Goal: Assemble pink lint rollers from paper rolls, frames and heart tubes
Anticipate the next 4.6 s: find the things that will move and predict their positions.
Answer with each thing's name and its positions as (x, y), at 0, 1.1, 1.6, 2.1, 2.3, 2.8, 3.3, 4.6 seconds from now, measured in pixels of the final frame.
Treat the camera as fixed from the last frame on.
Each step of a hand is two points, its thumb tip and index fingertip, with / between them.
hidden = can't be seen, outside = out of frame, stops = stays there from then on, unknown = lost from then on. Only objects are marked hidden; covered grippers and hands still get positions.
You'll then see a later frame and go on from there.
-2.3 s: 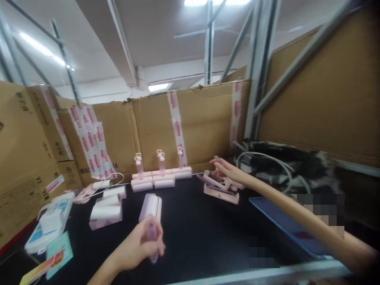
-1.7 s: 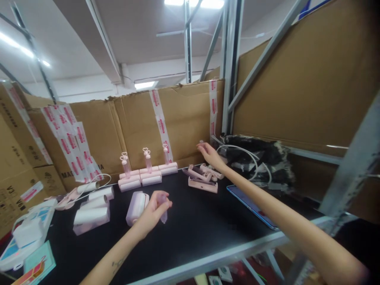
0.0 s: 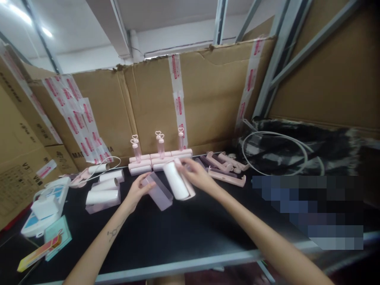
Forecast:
white paper roll: (176, 180) (157, 204) (156, 202) (150, 193) (152, 193) (153, 189) (151, 187) (148, 184)
pink roller frame: (186, 181) (168, 205) (165, 204) (182, 185) (188, 178) (195, 175) stops
translucent purple roller cover: (158, 192) (154, 177) stops
metal pry tool with clear handle: hidden (196, 195) (191, 205) (198, 180) (200, 172) (191, 192) (182, 196) (179, 186)
left hand: (155, 183)/(151, 174) (170, 197)/(167, 190) (167, 196)/(160, 188) (160, 186)/(151, 181) (160, 188)/(154, 180) (159, 191)/(155, 179) (156, 189)/(153, 176) (154, 184)/(147, 177)
right hand: (178, 164)/(177, 164) (174, 188)/(179, 196) (173, 190)/(158, 184) unknown

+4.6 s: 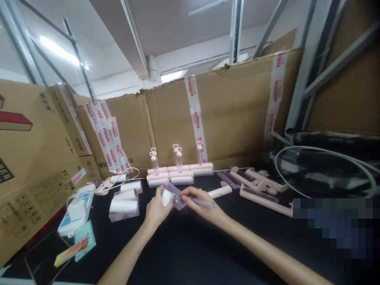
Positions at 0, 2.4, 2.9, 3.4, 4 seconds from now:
white paper roll: (166, 198) (174, 214) (123, 213) (121, 205) (118, 208)
translucent purple roller cover: (176, 195) (180, 227) (127, 224) (123, 215) (120, 216)
metal pry tool with clear handle: (199, 202) hidden hidden (246, 284) (210, 194)
left hand: (172, 198)/(165, 190) (179, 229)/(178, 199) (124, 222)/(123, 205) (127, 214)/(116, 189) (188, 173)/(178, 164)

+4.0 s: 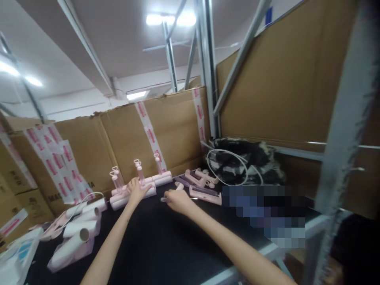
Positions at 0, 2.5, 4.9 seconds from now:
white paper roll: (145, 193) (122, 228) hidden
pink roller frame: (146, 187) (124, 223) hidden
translucent purple roller cover: hidden (119, 230) (120, 210)
translucent purple handle tube: (142, 177) (117, 200) (195, 182)
pink heart cap: (140, 165) (169, 179) hidden
left hand: (149, 184)/(140, 177) (129, 193)/(122, 205) unknown
right hand: (169, 199)/(167, 199) (174, 178)/(170, 183) (189, 181)/(190, 176)

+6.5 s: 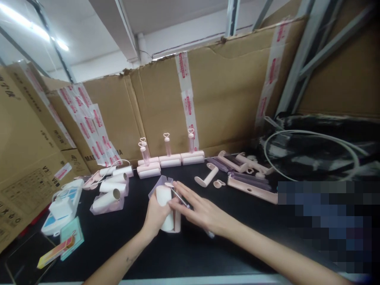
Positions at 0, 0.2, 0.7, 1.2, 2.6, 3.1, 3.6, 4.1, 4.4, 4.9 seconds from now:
metal pry tool with clear handle: (193, 211) (198, 211) (214, 218) (223, 216) hidden hidden hidden hidden hidden hidden
white paper roll: (164, 208) (167, 207) (161, 200) (169, 196) (159, 155) (140, 156) (160, 183) (164, 193) (145, 187) (141, 184)
pink roller frame: (177, 214) (179, 212) (180, 204) (188, 197) (188, 197) (188, 197) (188, 197) (194, 175) (226, 158) hidden
translucent purple roller cover: (158, 186) (158, 186) (158, 186) (158, 186) (158, 186) (158, 197) (163, 200) (169, 199) (147, 194) (143, 190)
left hand: (176, 197)/(170, 187) (180, 197)/(173, 188) (173, 191)/(165, 187) (176, 201)/(169, 186) (169, 157)/(162, 150) (145, 150)/(139, 144) (168, 189)/(164, 176) (162, 209)/(162, 184) (141, 197)/(148, 179) (142, 186)/(139, 165)
right hand: (189, 206)/(171, 201) (188, 206)/(173, 198) (196, 200)/(180, 198) (206, 205)/(197, 220) (156, 146)/(154, 145) (160, 188)/(157, 180) (203, 143)/(194, 153) (192, 177)/(193, 177) (227, 157)/(229, 157) (139, 155)/(146, 154)

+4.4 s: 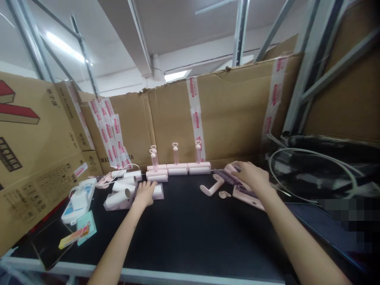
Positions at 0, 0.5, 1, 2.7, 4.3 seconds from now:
translucent purple roller cover: (156, 197) (152, 193) (148, 192) stops
white paper roll: (157, 178) (156, 178) (172, 230) hidden (167, 200)
pink roller frame: (157, 173) (155, 172) (177, 229) hidden (176, 202)
translucent purple roller cover: hidden hidden (179, 240) hidden (171, 195)
translucent purple handle tube: (154, 163) (155, 162) (191, 198) hidden (199, 203)
pink heart cap: (153, 153) (153, 153) (201, 183) (253, 163) hidden
left hand: (150, 199)/(157, 184) (153, 189)/(151, 170) (194, 207)/(198, 184) unknown
right hand: (233, 170)/(235, 170) (152, 161)/(157, 161) (202, 205)/(197, 198) (261, 170)/(252, 175) unknown

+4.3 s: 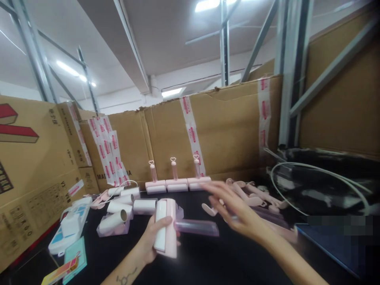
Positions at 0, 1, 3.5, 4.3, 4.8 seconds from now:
metal pry tool with clear handle: hidden (206, 237) hidden (126, 253) (166, 215)
white paper roll: (161, 226) (171, 239) (166, 210) (124, 196) (149, 196)
pink roller frame: (171, 228) (180, 238) (243, 199) (220, 199) (220, 199)
translucent purple handle tube: (197, 228) (197, 242) hidden hidden hidden
left hand: (171, 217)/(169, 213) (181, 240)/(173, 220) (175, 198)/(168, 193) (128, 185)/(125, 181) (153, 199)/(149, 190)

